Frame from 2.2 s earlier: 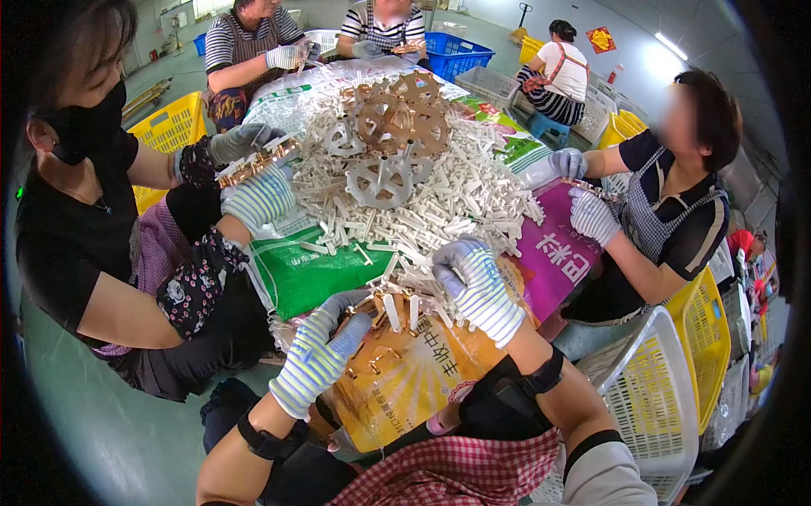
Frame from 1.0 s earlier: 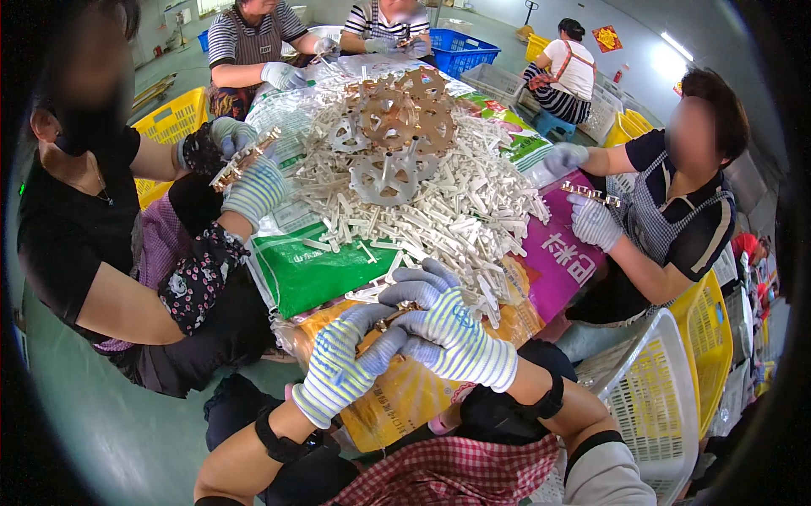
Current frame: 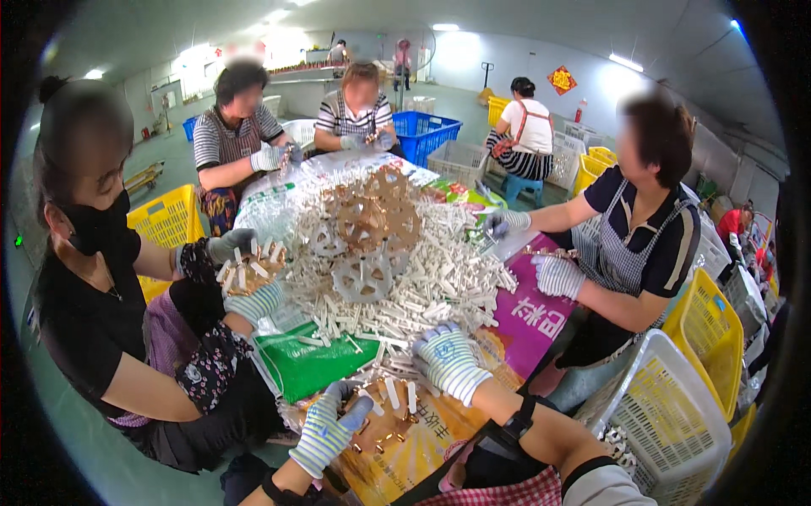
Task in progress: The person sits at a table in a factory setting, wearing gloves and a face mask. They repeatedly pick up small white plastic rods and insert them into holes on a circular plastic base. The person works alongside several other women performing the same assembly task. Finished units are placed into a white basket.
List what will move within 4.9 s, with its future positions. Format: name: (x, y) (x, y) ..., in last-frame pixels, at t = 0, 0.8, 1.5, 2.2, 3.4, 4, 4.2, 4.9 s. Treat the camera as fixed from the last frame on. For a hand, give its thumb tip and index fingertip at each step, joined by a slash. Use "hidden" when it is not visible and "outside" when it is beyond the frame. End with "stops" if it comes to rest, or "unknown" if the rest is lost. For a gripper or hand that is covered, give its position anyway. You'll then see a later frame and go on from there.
copper-colored circular plastic base: (383, 414) (380, 409) (380, 411) (381, 405) (377, 401) (390, 416) (389, 420) (363, 391)
small white plastic rod: hidden (442, 345) (416, 369) (380, 400) hidden hidden hidden hidden
left hand: (367, 402)/(357, 390) (360, 398)/(360, 382) (376, 406)/(375, 399) (372, 410)/(375, 381) (385, 407)/(377, 387) (379, 397)/(378, 388) (379, 395)/(380, 382) (325, 374)/(332, 369)
right hand: (418, 362)/(421, 347) (429, 342)/(431, 338) (390, 417)/(389, 395) (390, 406)/(389, 397) (394, 414)/(389, 401) (408, 376)/(399, 354) (391, 393)/(380, 366) (413, 384)/(405, 363)

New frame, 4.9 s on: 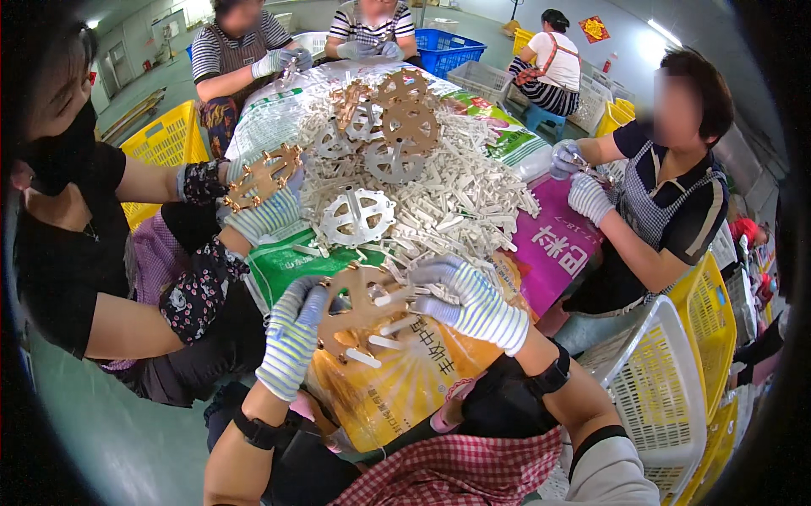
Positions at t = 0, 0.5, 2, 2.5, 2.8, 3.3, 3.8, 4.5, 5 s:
copper-colored circular plastic base: (362, 310) (369, 316) (352, 321) (368, 319) (374, 315) (380, 313) (381, 318) stops
small white plastic rod: hidden hidden hidden hidden (420, 292) (379, 316) hidden hidden hidden
left hand: (320, 288)/(329, 282) (337, 291)/(343, 284) (329, 296)/(329, 295) (346, 308)/(346, 304) (346, 317)/(350, 292) (364, 321)/(372, 293) (384, 327)/(374, 303) (356, 309)/(350, 299) (351, 315)/(348, 301)
right hand: (422, 305)/(415, 279) (408, 314)/(409, 298) (411, 311)/(413, 295) (420, 298)/(412, 276) (429, 285)/(419, 267) (390, 325)/(388, 307) (389, 338)/(381, 319) (433, 280)/(429, 263) (427, 307)/(418, 288)

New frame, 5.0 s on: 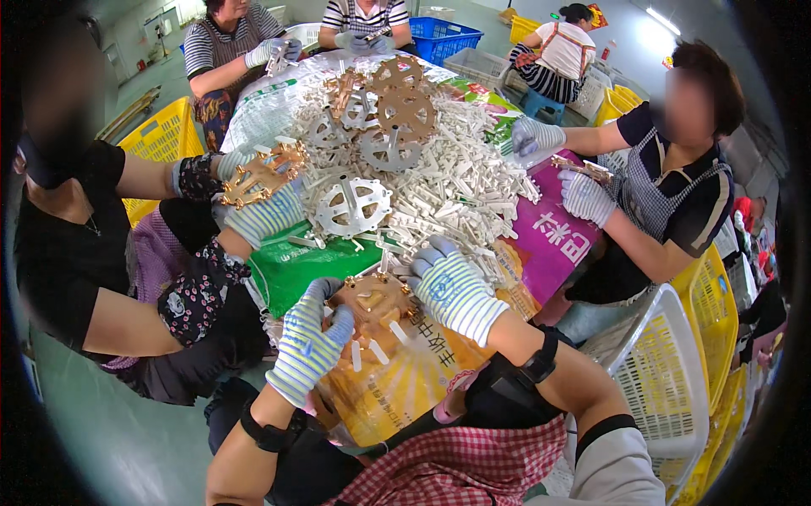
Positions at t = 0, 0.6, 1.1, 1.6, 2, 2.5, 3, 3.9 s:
copper-colored circular plastic base: (373, 310) (370, 309) (374, 315) (377, 323) (379, 323) (373, 319) (374, 315) (383, 323)
small white plastic rod: hidden hidden hidden hidden (392, 290) (372, 310) (373, 312) hidden
left hand: (347, 307)/(344, 293) (361, 319)/(368, 292) (378, 321)/(371, 303) (356, 317)/(348, 304) (352, 316)/(360, 285) (362, 315)/(368, 295) (368, 314)/(371, 294) (352, 311)/(355, 294)
right hand: (426, 296)/(415, 277) (385, 327)/(385, 309) (375, 333)/(376, 325) (441, 270)/(447, 255) (414, 299)/(415, 285) (383, 325)/(383, 310) (382, 328)/(379, 313) (426, 269)/(416, 259)

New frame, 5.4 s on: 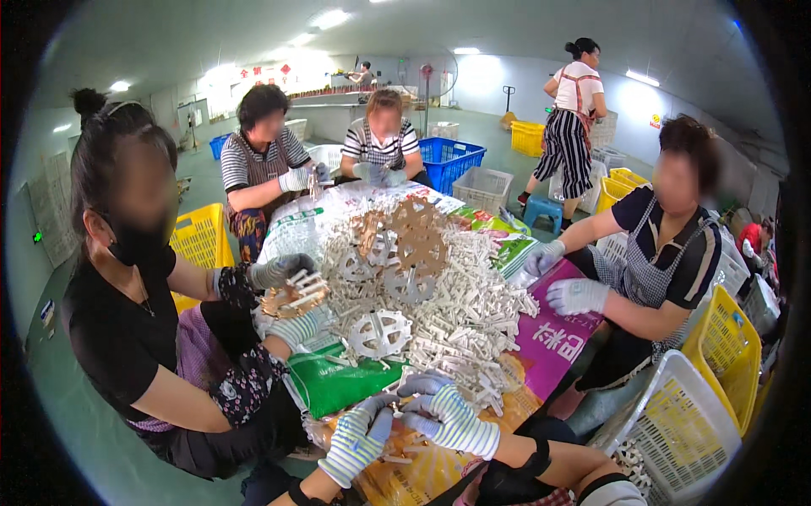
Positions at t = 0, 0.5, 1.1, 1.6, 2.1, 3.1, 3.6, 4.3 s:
copper-colored circular plastic base: (403, 424) (402, 427) (403, 433) (409, 420) (410, 424) (415, 392) (393, 381) (396, 423)
left hand: (387, 413)/(396, 402) (398, 413)/(390, 404) (393, 409)/(392, 395) (384, 417)/(381, 400) (382, 410)/(377, 402) (394, 418)/(396, 404) (384, 406)/(383, 392) (332, 408)/(351, 400)
right hand: (405, 420)/(404, 410) (405, 421)/(400, 408) (415, 420)/(408, 390) (433, 407)/(420, 380) (434, 407)/(421, 380) (448, 379)/(447, 354) (420, 430)/(419, 411) (437, 444)/(421, 422)

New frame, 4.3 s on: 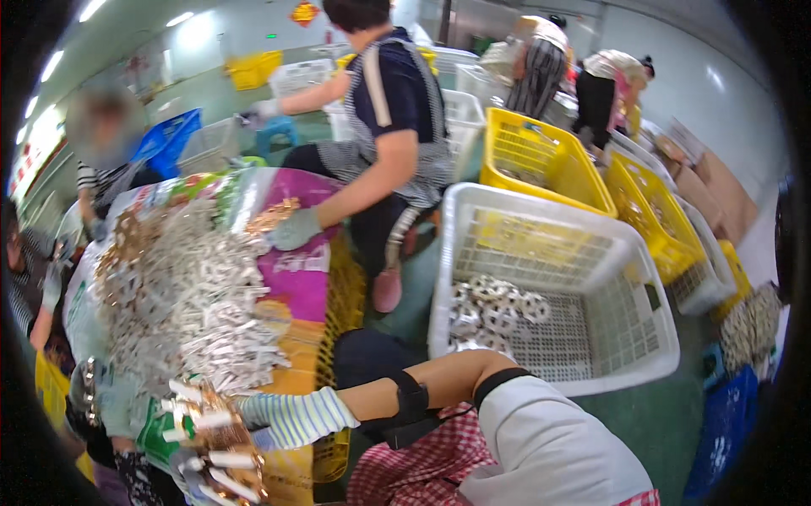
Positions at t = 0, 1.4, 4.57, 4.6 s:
left hand: (183, 464)/(188, 445) (228, 446)/(224, 427) (222, 425)/(215, 423) (220, 425)/(214, 425)
right hand: (243, 446)/(218, 435) (457, 263)/(462, 264) (235, 366)/(226, 356) (234, 368)/(225, 358)

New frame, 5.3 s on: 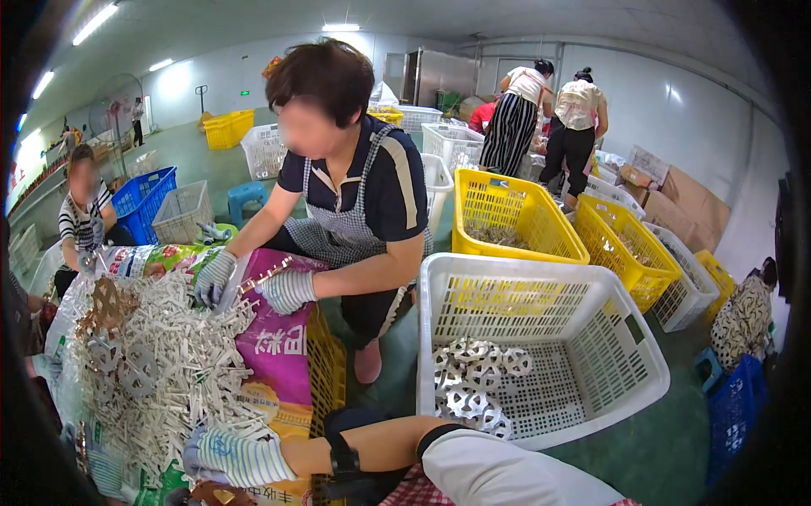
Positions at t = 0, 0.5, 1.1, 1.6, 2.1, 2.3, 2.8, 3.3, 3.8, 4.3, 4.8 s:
copper-colored circular plastic base: (222, 493) (213, 505) outside outside (220, 502) (199, 502) outside stops
small white plastic rod: hidden hidden (217, 504) (212, 491) (208, 479) (184, 475) (206, 481) (215, 480) hidden hidden hidden
left hand: (193, 500)/(191, 491) (211, 504)/(201, 489) outside/(207, 489) (224, 503)/(209, 489) (206, 503)/(198, 492) (174, 501)/(167, 489) (193, 505)/(188, 494) (200, 504)/(191, 489) (206, 502)/(196, 485) stops
right hand: (212, 485)/(194, 468) (222, 491)/(208, 476) (227, 505)/(217, 495) (229, 505)/(215, 492) (222, 484)/(193, 466) (211, 447)/(199, 434) (238, 462)/(222, 452) (217, 446)/(208, 436) (219, 495)/(196, 482) (217, 503)/(210, 493) (226, 504)/(216, 496)

